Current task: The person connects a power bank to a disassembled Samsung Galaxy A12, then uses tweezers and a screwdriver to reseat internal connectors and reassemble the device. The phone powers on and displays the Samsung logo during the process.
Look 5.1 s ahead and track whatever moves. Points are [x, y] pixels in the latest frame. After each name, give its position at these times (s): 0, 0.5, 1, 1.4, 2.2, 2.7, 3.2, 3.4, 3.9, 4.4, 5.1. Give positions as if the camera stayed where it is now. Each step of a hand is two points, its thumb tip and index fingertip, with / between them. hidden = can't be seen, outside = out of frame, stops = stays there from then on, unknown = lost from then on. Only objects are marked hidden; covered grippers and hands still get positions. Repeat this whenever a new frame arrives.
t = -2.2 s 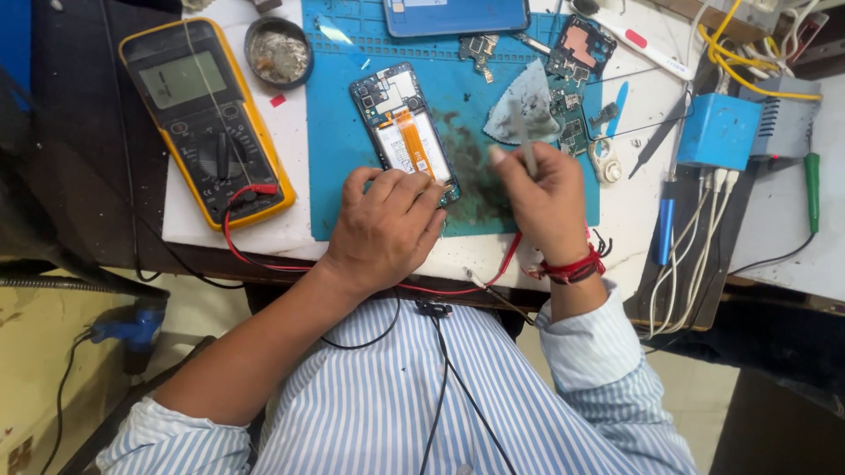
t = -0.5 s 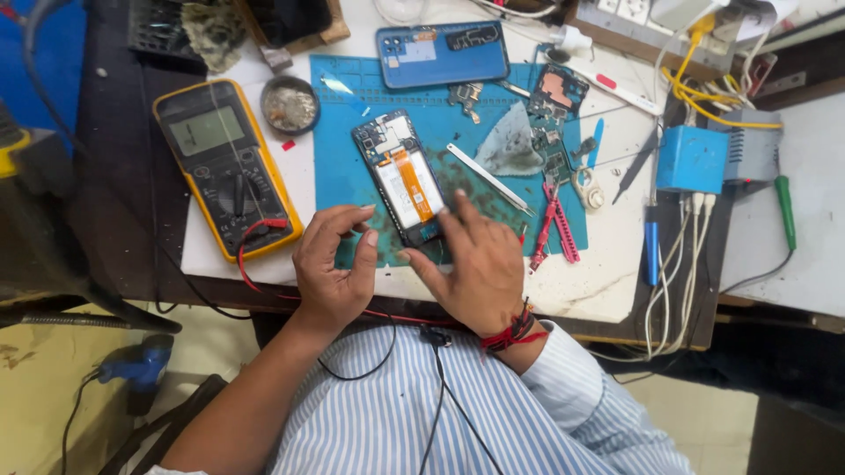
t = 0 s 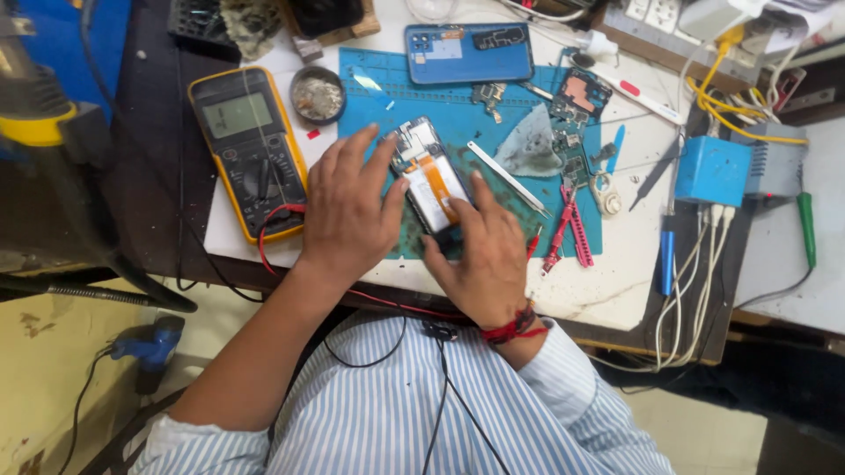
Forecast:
opened smartphone with exposed battery: [429, 178] [440, 200] [440, 194] [425, 197] [431, 194] [430, 210] stops
small black speaker cover: [499, 38] [499, 38] [499, 38] [499, 38] [499, 38] [499, 38] [502, 54] [503, 59] [505, 71] [482, 222] [479, 221]
left hand: [405, 185]/[393, 142] [413, 186]/[400, 142] [431, 205]/[450, 179] [426, 213]/[438, 176] [452, 244]/[447, 165] [473, 277]/[453, 177] [476, 274]/[453, 176] [476, 273]/[452, 175] [474, 270]/[450, 174] [472, 270]/[448, 173] [471, 277]/[449, 173]
right hand: [429, 244]/[456, 201] [444, 257]/[469, 213] [449, 256]/[483, 200] [485, 231]/[462, 206] [458, 250]/[466, 209] [506, 123]/[514, 103] [468, 44]/[507, 46] [475, 38]/[496, 56] [542, 52]/[529, 65] [493, 215]/[504, 192] [474, 258]/[485, 205]

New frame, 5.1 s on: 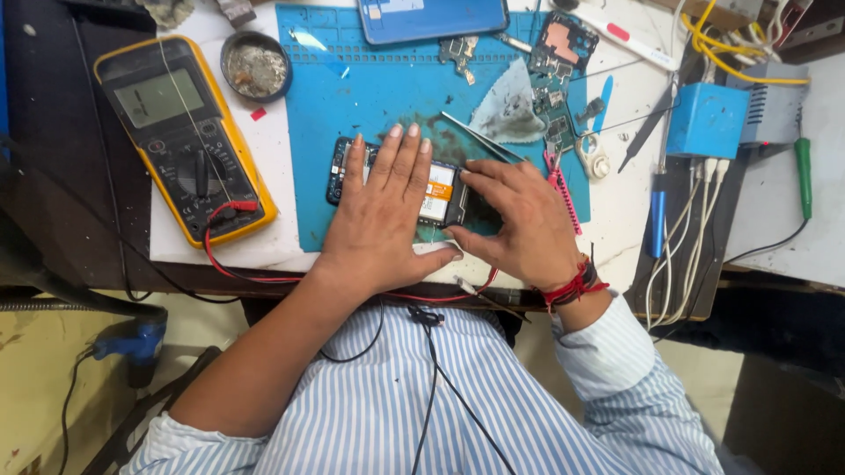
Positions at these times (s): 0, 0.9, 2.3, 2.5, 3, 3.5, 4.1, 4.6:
red precision screwdriver: [565, 197] [565, 197] [565, 197] [565, 197] [565, 197] [565, 197] [600, 166] [666, 176]
flat pink tool: [564, 193] [564, 193] [564, 193] [564, 193] [564, 193] [564, 193] [591, 152] [617, 154]
left hand: [455, 254]/[421, 141] [455, 256]/[426, 146] [456, 257]/[457, 205] [459, 255]/[456, 208] [456, 250]/[448, 222] stops
right hand: [456, 234]/[465, 176] [456, 227]/[475, 177] [527, 222]/[492, 185] [527, 248]/[500, 269] [458, 247]/[474, 253] [573, 179]/[582, 178] [582, 183]/[591, 186] [647, 168]/[640, 162]

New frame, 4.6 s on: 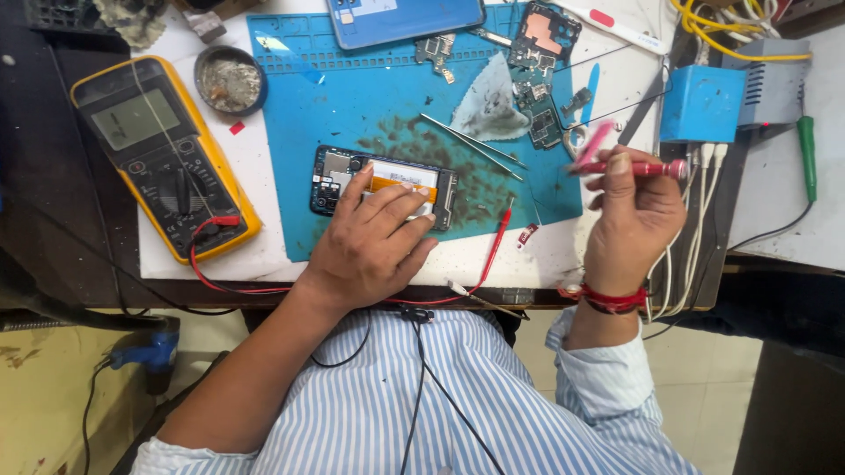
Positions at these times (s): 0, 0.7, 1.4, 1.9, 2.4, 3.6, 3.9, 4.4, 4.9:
opened smartphone with exposed battery: [382, 189] [386, 185] [378, 181] [381, 180] [379, 183] [373, 174] [387, 182] [379, 182] [385, 190]
red precision screwdriver: [631, 169] [545, 180] [521, 212] [519, 213] [507, 200] hidden hidden hidden [541, 145]
flat pink tool: [594, 145] [555, 153] stops
left hand: [432, 243]/[427, 219] [433, 240]/[429, 217] [457, 231]/[448, 222] [451, 227]/[448, 216] [459, 236]/[440, 193] [438, 225]/[439, 196] [448, 234]/[448, 205] [441, 230]/[442, 205] [438, 244]/[441, 179]
right hand: [626, 158]/[620, 152] [537, 189]/[590, 151] [520, 220]/[568, 190] [514, 223]/[563, 195] [502, 209]/[534, 177] [463, 195]/[497, 188] [477, 191]/[506, 190] [455, 195]/[479, 180] [556, 176]/[558, 159]

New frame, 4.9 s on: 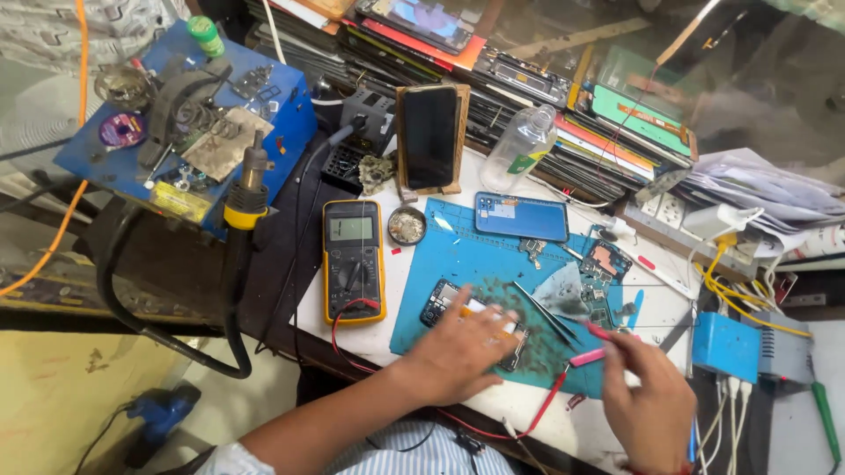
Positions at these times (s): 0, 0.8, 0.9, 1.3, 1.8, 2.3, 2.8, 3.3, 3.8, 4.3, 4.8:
opened smartphone with exposed battery: [473, 326] [472, 322] [473, 318] [482, 321] [509, 305] [508, 332] [511, 334] [500, 333] stops
blue phone back cover: [522, 216] [522, 216] [522, 216] [522, 216] [522, 216] [522, 216] [522, 216] [515, 222] [509, 227] [498, 230] [489, 240]
red precision screwdriver: [597, 330] [661, 333] stops
left hand: [501, 382]/[517, 332] [449, 361]/[452, 315] [449, 355]/[452, 312] [445, 335]/[461, 315] [479, 290]/[485, 275] [475, 313]/[481, 299] [453, 338]/[479, 316] [461, 357]/[475, 314] [462, 353]/[470, 310] [469, 341]/[476, 300] [470, 344]/[477, 299]
right hand: [608, 352]/[609, 341] [475, 366]/[485, 329] [476, 362]/[483, 326] [507, 335]/[499, 314] [577, 360]/[589, 340] [530, 369]/[547, 335] [516, 356]/[531, 333] unknown

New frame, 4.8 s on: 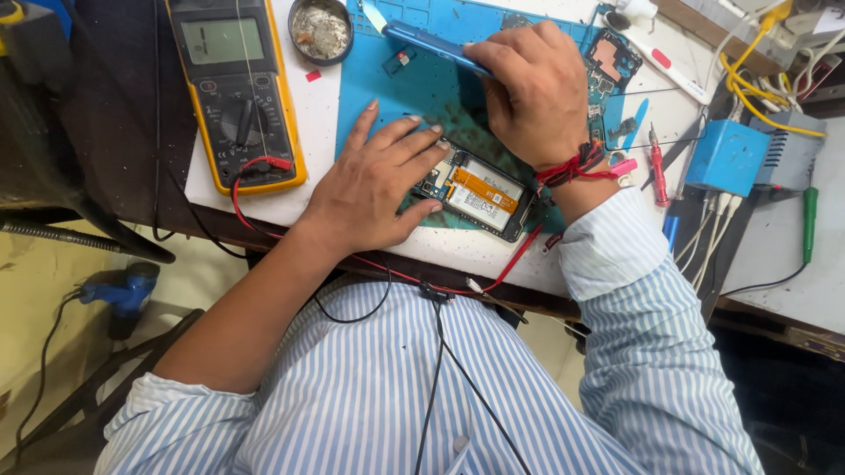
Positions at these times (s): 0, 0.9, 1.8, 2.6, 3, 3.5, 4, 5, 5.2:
blue phone back cover: [456, 55] [506, 104] [517, 250] [482, 252] [475, 248] [473, 247] [476, 249] [482, 251] [482, 251]
metal tweezers: [534, 140] [534, 140] [534, 140] [548, 250] [523, 246] [519, 242] [525, 223] [529, 186] [529, 185]
left hand: [437, 209]/[444, 147] [427, 115]/[444, 102] [431, 240]/[440, 225] [420, 243]/[431, 222] [419, 240]/[430, 222] [419, 241]/[429, 222] [420, 240]/[430, 223] [433, 225]/[444, 217] [435, 225]/[443, 217]
right hand: [498, 73]/[475, 53] [531, 126]/[529, 104] [527, 260]/[534, 240] [504, 240]/[508, 221] [480, 247]/[484, 230] [475, 243]/[480, 227] [478, 226]/[482, 218] [482, 201]/[485, 196] [481, 200]/[484, 195]

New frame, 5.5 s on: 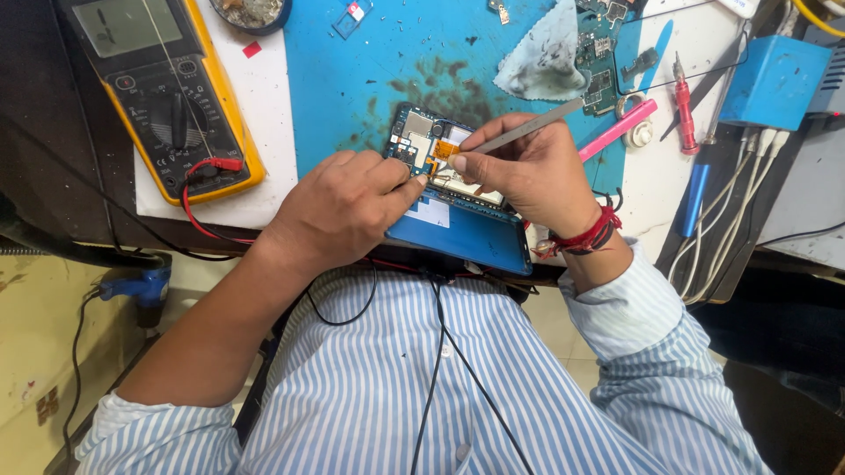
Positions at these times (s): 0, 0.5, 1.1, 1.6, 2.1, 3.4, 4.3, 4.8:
metal tweezers: [518, 132] [518, 132] [520, 134] [520, 135] [524, 141] [534, 181] stops
left hand: [407, 199]/[416, 186] [407, 197]/[415, 186] [406, 196]/[416, 185] [408, 198]/[417, 188] [410, 197]/[420, 188] [400, 215]/[406, 204] [402, 214]/[408, 203] [404, 208]/[416, 191]
right hand: [460, 159]/[465, 152] [461, 159]/[465, 152] [462, 162]/[465, 153] [463, 164]/[466, 155] [462, 166]/[468, 159] [481, 203]/[486, 187] stops

